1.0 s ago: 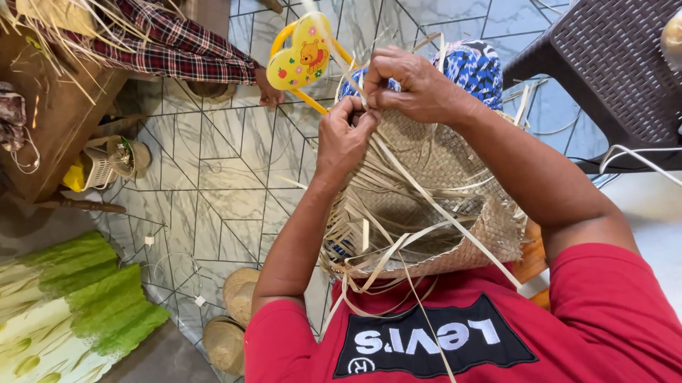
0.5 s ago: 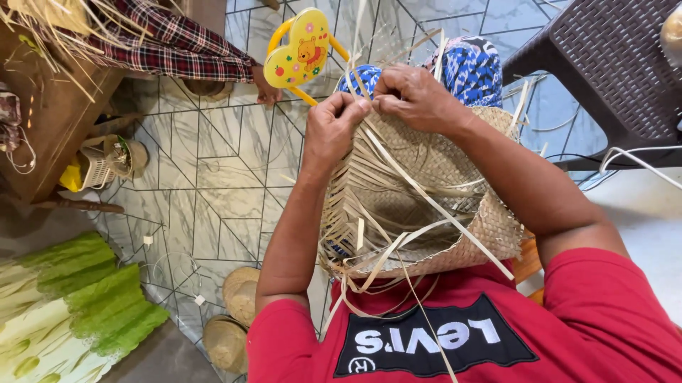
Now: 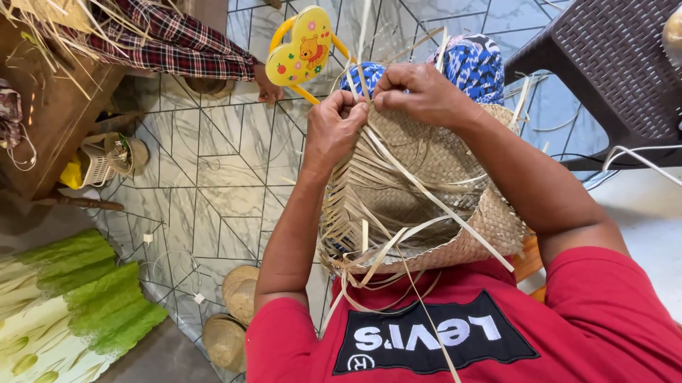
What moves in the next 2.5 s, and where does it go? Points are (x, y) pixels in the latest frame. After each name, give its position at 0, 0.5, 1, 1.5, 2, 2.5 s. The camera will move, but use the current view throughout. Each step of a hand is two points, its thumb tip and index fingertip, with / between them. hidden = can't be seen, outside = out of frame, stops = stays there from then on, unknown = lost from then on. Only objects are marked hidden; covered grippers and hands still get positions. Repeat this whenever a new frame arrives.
left hand: (364, 108)/(363, 112) (365, 117)/(365, 114) (362, 126)/(356, 123) (351, 116)/(351, 119) (356, 115)/(357, 116) (360, 107)/(355, 116)

